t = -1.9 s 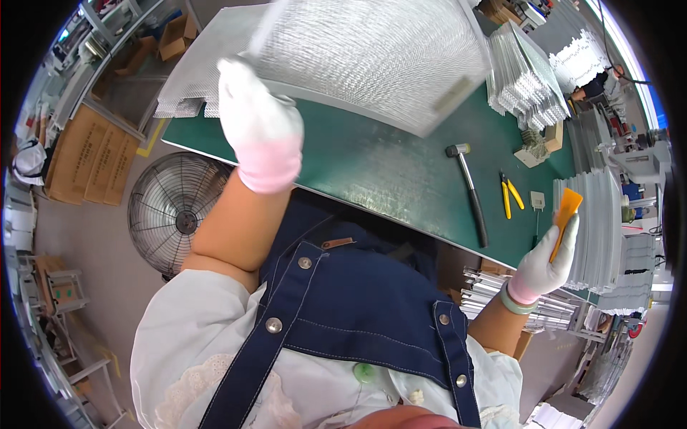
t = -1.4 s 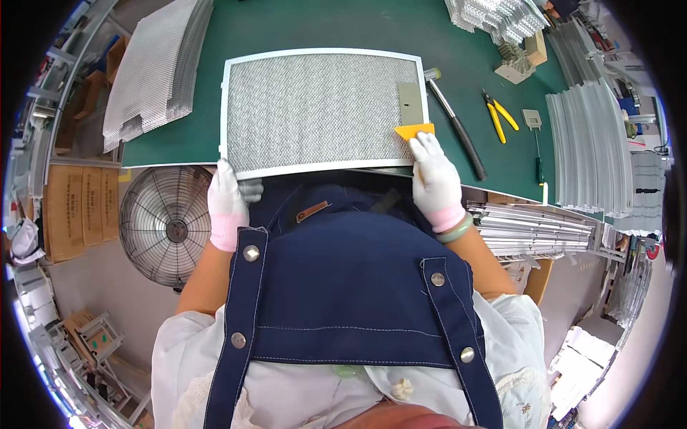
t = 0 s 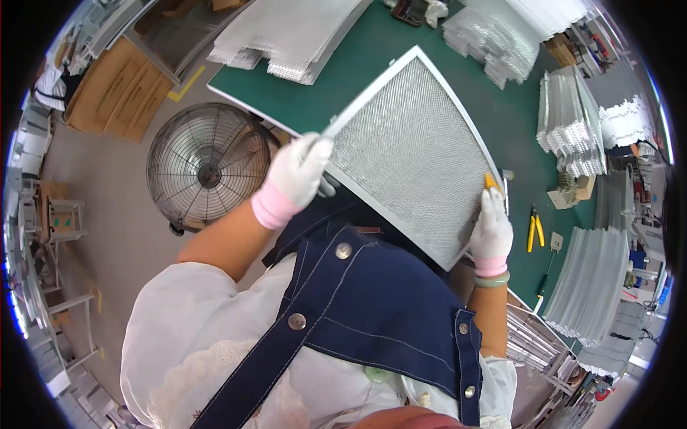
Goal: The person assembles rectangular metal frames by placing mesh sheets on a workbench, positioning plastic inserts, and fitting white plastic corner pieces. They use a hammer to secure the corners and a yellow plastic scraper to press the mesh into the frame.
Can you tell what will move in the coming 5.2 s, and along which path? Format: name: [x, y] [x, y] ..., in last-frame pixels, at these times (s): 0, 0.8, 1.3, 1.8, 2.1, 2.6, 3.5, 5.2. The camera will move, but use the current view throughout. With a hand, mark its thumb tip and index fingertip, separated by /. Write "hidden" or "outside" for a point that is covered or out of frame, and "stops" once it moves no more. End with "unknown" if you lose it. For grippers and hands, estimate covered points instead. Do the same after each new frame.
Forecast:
framed metal mesh filter: [413, 156] [520, 251] [559, 252] [535, 147] [518, 135] [531, 150] [541, 152] [525, 141]
yellow plastic scraper: [491, 183] [530, 237] [532, 243] stops
black-handled hammer: [507, 193] [507, 193] [507, 193] [507, 193] [507, 193] [526, 210] [572, 258] [563, 276]
gray and orange power fastening tool: hidden [661, 238] [661, 238] [661, 238] [661, 238] [661, 238] [661, 238] [666, 222]
left hand: [328, 141]/[330, 155] [566, 233]/[575, 228] [560, 289]/[599, 260] [537, 245]/[548, 232] [514, 245]/[530, 221] [518, 244]/[530, 222] [512, 236]/[531, 221] [511, 242]/[523, 223]
right hand: [486, 215]/[487, 190] [534, 239]/[547, 231] [493, 287]/[516, 253] [481, 225]/[488, 218] [459, 235]/[484, 203] [502, 202]/[508, 201] [556, 268]/[567, 241] unknown

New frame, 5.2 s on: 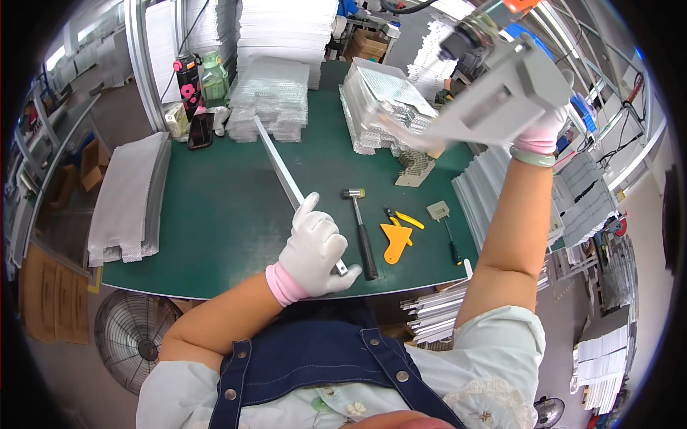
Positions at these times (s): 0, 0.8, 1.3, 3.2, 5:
framed metal mesh filter: [292, 191] [312, 194] [310, 196] [287, 222] [375, 317]
gray and orange power fastening tool: [499, 91] hidden hidden [451, 143] [398, 240]
left hand: [348, 270]/[336, 252] [382, 253]/[363, 235] [383, 250]/[364, 237] [351, 268]/[339, 263] [334, 324]/[337, 316]

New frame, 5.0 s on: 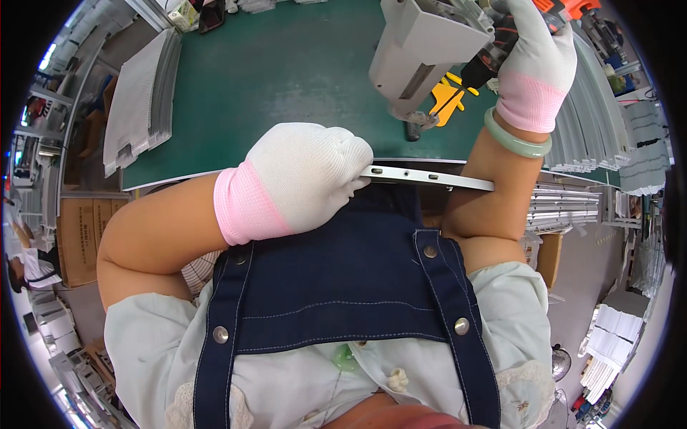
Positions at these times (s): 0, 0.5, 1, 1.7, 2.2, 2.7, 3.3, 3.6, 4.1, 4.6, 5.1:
framed metal mesh filter: [408, 176] [389, 139] [391, 141] [388, 143] [385, 141] outside [352, 90] [354, 91] [337, 100] [338, 99] [327, 106]
gray and orange power fastening tool: [435, 48] [450, 24] outside outside outside hidden hidden hidden hidden hidden hidden
left hand: [352, 182]/[354, 169] [367, 111]/[366, 94] [375, 106]/[361, 96] [387, 111]/[368, 99] [378, 109]/[370, 94] [118, 32]/[116, 9] [335, 168]/[342, 131] [331, 168]/[340, 129] [346, 82]/[328, 55] [338, 67]/[324, 40] [337, 84]/[323, 55]

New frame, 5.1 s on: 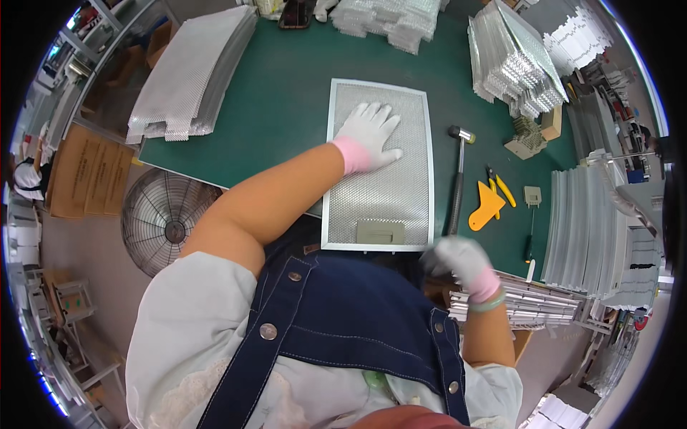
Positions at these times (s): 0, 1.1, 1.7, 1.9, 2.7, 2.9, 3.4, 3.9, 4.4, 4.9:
framed metal mesh filter: [379, 166] [368, 117] [330, 115] [335, 112] [339, 115] [347, 115] [347, 166] [345, 161] stops
yellow plastic scraper: [486, 205] [486, 205] [486, 205] [486, 205] [486, 205] [486, 205] [489, 200] [362, 105] [364, 99] [358, 95]
black-handled hammer: [458, 180] [456, 177] [507, 18] [463, 61] [453, 148] stops
left hand: [399, 152]/[396, 114] [336, 210]/[357, 224] [274, 199]/[279, 208] [268, 193]/[274, 202] [315, 170]/[299, 147] [320, 168]/[325, 140] [330, 232]/[337, 202] [365, 202]/[372, 159] [366, 205]/[373, 165] [366, 206]/[373, 166]
right hand: [440, 245]/[429, 247] [442, 185]/[459, 185] [491, 31]/[497, 11] [469, 81]/[475, 67] [330, 227]/[357, 169] [355, 217]/[371, 172] [481, 209]/[496, 213] [359, 114]/[381, 100] [356, 108]/[376, 99] [351, 101]/[372, 97]

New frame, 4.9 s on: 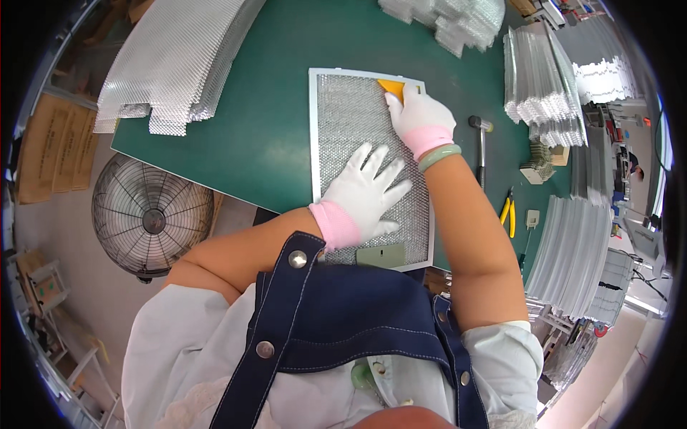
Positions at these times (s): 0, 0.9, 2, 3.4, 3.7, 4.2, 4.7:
framed metal mesh filter: [370, 163] [443, 186] [597, 258] [607, 269] [607, 269] [599, 274] [605, 282]
yellow plastic scraper: [393, 89] [460, 151] stops
black-handled hammer: [482, 163] [482, 163] [482, 163] [472, 167] [478, 176] [490, 193] [490, 193]
notched metal mesh sheet: hidden hidden hidden [176, 36] [186, 26] [330, 91] [331, 95]
left hand: [395, 223]/[407, 180] [388, 316]/[406, 291] [415, 264]/[414, 241] [112, 113]/[96, 100] [72, 83]/[85, 66] [285, 155]/[261, 117] [443, 241]/[448, 201]
right hand: [389, 97]/[409, 96] [478, 271]/[490, 266] [596, 303]/[595, 298] [465, 187]/[478, 179] [470, 199]/[476, 194] [587, 311]/[575, 320] [569, 321]/[577, 315]

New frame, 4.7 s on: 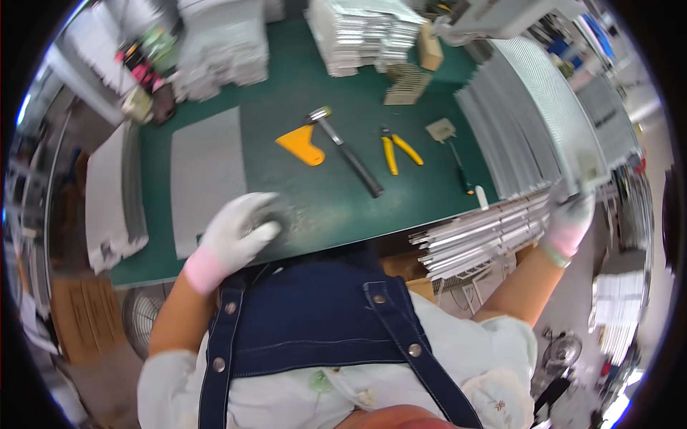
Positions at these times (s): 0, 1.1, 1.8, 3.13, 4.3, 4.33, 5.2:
framed metal mesh filter: [553, 107] [292, 129] [306, 180] [309, 179] [559, 98] [558, 98] [527, 76]
black-handled hammer: [346, 150] hidden [395, 139] [417, 149] stops
notched metal mesh sheet: [208, 177] [208, 177] [208, 177] [208, 177] [208, 177] [208, 177] [248, 172]
left hand: [271, 228]/[269, 197] [258, 226]/[256, 201] [325, 251]/[330, 213] [277, 191]/[289, 190] [250, 247]/[253, 219] [250, 244]/[254, 215] [260, 236]/[249, 207]
right hand: [559, 183]/[564, 169] [350, 164]/[356, 155] [407, 164]/[405, 138] [379, 236]/[371, 231] [591, 157]/[590, 150] [587, 155]/[589, 149] [315, 181]/[313, 157]

